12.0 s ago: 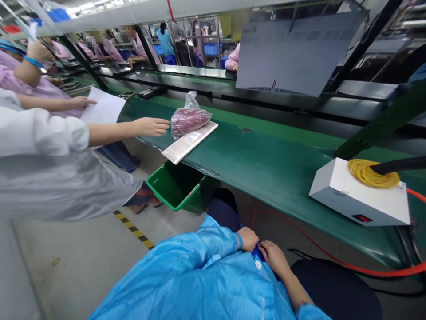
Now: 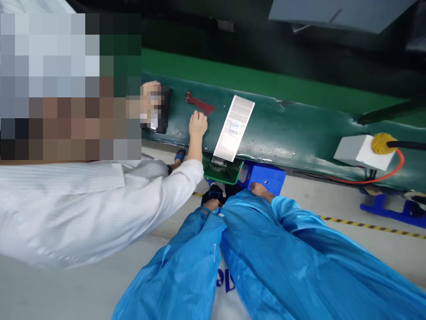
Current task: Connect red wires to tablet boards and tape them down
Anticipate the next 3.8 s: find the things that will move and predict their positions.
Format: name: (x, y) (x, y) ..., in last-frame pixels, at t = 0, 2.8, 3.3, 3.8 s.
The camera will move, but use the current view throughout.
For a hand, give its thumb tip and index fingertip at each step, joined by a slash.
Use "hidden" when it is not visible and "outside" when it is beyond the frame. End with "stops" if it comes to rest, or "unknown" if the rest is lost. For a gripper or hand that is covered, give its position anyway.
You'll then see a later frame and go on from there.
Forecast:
left hand: (206, 120)/(204, 120) (200, 128)/(202, 131) (180, 128)/(186, 129) (180, 125)/(190, 124)
right hand: (247, 190)/(249, 187) (234, 186)/(237, 191) (230, 185)/(227, 189) (237, 184)/(240, 188)

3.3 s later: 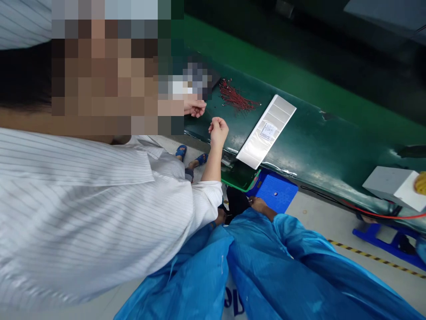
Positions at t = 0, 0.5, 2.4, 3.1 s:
left hand: (210, 121)/(219, 124) (213, 117)/(224, 118) (244, 206)/(239, 214) (235, 224)/(232, 219)
right hand: (246, 196)/(241, 199) (252, 196)/(254, 201) (254, 198)/(256, 204) (253, 200)/(253, 204)

